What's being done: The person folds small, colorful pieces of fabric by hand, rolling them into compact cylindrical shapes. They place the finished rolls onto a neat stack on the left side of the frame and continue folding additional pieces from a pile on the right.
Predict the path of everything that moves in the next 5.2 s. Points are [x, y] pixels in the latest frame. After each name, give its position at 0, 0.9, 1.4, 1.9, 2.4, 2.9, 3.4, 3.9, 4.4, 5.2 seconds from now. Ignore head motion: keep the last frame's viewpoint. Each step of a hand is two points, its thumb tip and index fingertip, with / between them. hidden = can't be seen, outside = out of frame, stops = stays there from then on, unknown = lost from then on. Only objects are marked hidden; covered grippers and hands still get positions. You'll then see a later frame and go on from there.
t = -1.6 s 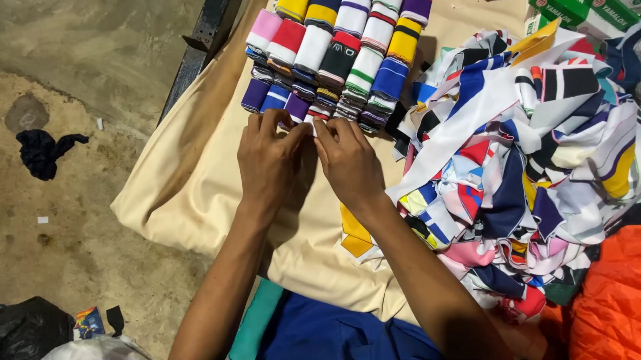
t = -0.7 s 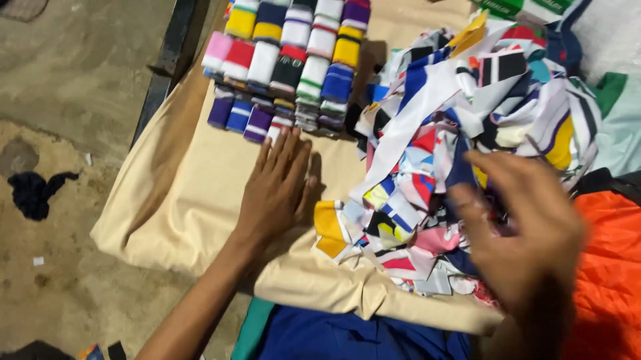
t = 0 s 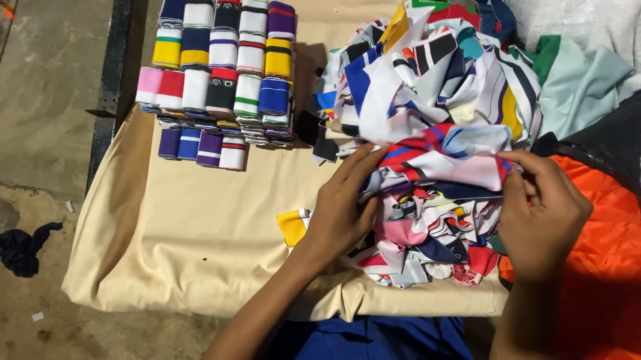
red fabric strip with blue stripe: [441, 160] [533, 139] [543, 108] [509, 170] [455, 170] [458, 133] [441, 122] [427, 127] [425, 138] [420, 138]
left hand: [368, 200]/[383, 150] [394, 171]/[399, 156] [427, 223]/[406, 210] [499, 202]/[535, 140] [430, 155]/[450, 126] [423, 118]/[441, 104] [429, 117]/[423, 120] [413, 127]/[415, 120] [422, 136]/[420, 132] [416, 135]/[415, 123]
right hand: [522, 167]/[506, 154] [622, 173]/[639, 157] [621, 117]/[630, 93] [511, 223]/[479, 197] [459, 235]/[467, 229] [469, 140]/[461, 133] [438, 122]/[468, 88] [434, 128]/[437, 122] [428, 134]/[426, 131] [425, 133]/[430, 123]

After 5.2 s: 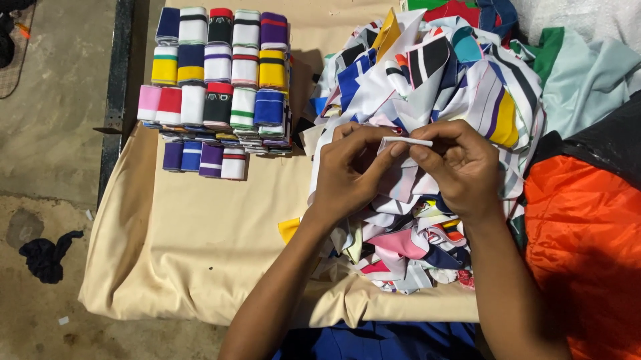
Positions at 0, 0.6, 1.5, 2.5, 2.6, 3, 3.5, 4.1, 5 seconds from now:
left hand: [402, 148]/[401, 136] [397, 148]/[397, 137] [399, 148]/[403, 135] [390, 145]/[391, 135] [390, 144]/[391, 136] [390, 145]/[392, 134] [376, 147]/[399, 139] [397, 140]/[401, 127] [395, 142]/[407, 133]
right hand: [414, 144]/[419, 134] [414, 148]/[417, 140] [420, 141]/[417, 135] [409, 150]/[409, 146] [410, 149]/[408, 144] [412, 147]/[413, 137] stops

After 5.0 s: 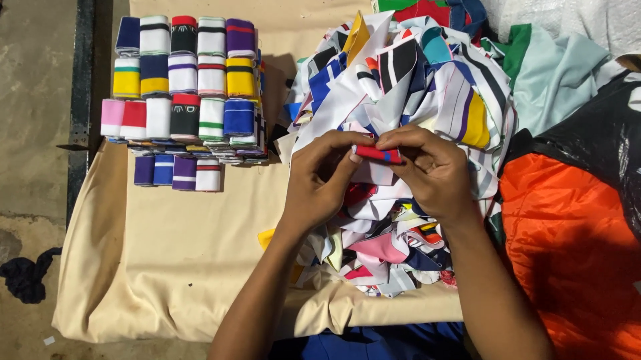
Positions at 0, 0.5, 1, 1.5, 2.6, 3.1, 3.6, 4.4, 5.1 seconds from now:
red fabric strip with blue stripe: [377, 155] [383, 149] [377, 143] [383, 141] [380, 153] [377, 148] [380, 151] [376, 146] [370, 153]
left hand: [362, 149]/[373, 140] [367, 150]/[374, 143] [371, 152]/[371, 141] [366, 155]/[369, 140] [373, 158]/[375, 141] [368, 154]/[372, 140] [365, 149]/[373, 136] [372, 155]/[371, 144] [347, 149]/[368, 136]
right hand: [388, 154]/[384, 143] [386, 157]/[387, 123] [392, 147]/[388, 138] [395, 149]/[394, 139] [387, 159]/[390, 142] [391, 155]/[390, 143] [399, 152]/[388, 127] [389, 153]/[389, 141] [400, 156]/[387, 143]

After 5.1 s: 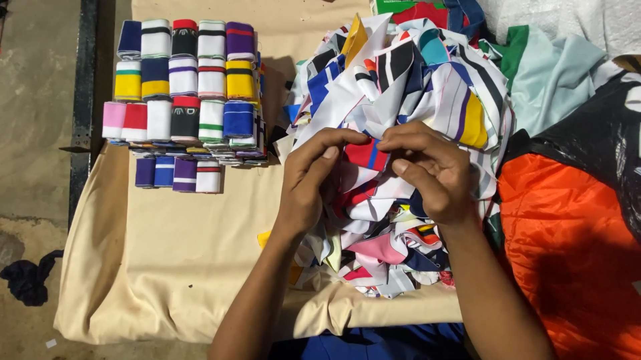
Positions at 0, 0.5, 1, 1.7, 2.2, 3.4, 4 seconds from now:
red fabric strip with blue stripe: [367, 156] [370, 150] [370, 155] [497, 56] [468, 100] [397, 147] [408, 159]
left hand: [343, 152]/[364, 139] [364, 157]/[354, 125] [376, 167]/[358, 126] [434, 222]/[389, 218] [402, 190]/[383, 167] [395, 149]/[396, 133] [401, 157]/[408, 144]
right hand: [396, 159]/[383, 146] [384, 159]/[382, 146] [389, 164]/[389, 150] [509, 68]/[535, 56] [476, 110]/[493, 92] [406, 151]/[407, 124] [412, 172]/[416, 152]

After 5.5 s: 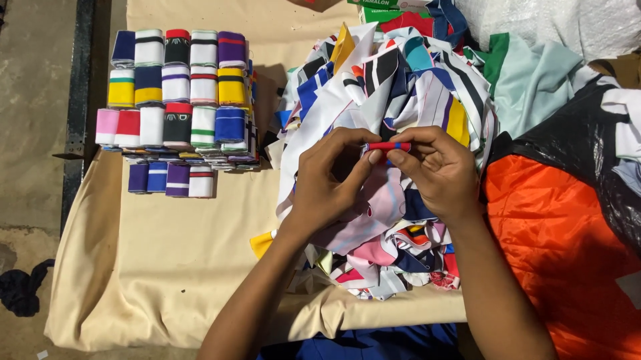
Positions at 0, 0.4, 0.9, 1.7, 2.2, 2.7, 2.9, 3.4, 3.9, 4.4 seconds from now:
red fabric strip with blue stripe: [388, 148] [386, 148] [385, 150] [382, 160] [386, 150] [381, 147] [383, 149] stops

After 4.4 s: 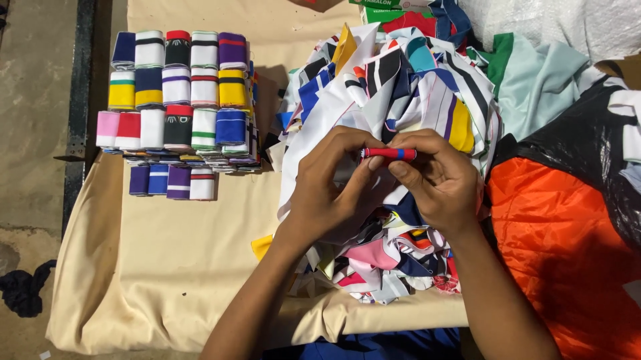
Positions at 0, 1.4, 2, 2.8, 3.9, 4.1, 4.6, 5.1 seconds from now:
red fabric strip with blue stripe: [389, 154] [381, 155] [383, 152] [394, 159] [384, 151] [381, 155] [377, 151] [372, 145]
left hand: [378, 156]/[383, 143] [377, 156]/[378, 138] [377, 154]/[378, 142] [377, 160]/[388, 143] [378, 158]/[379, 146] [384, 167]/[373, 133] [372, 154]/[369, 142] [364, 147]/[362, 133]
right hand: [393, 160]/[397, 147] [388, 163]/[394, 144] [391, 160]/[390, 148] [403, 163]/[407, 147] [393, 160]/[390, 141] [390, 162]/[384, 145] [391, 157]/[386, 139] [387, 168]/[391, 119]

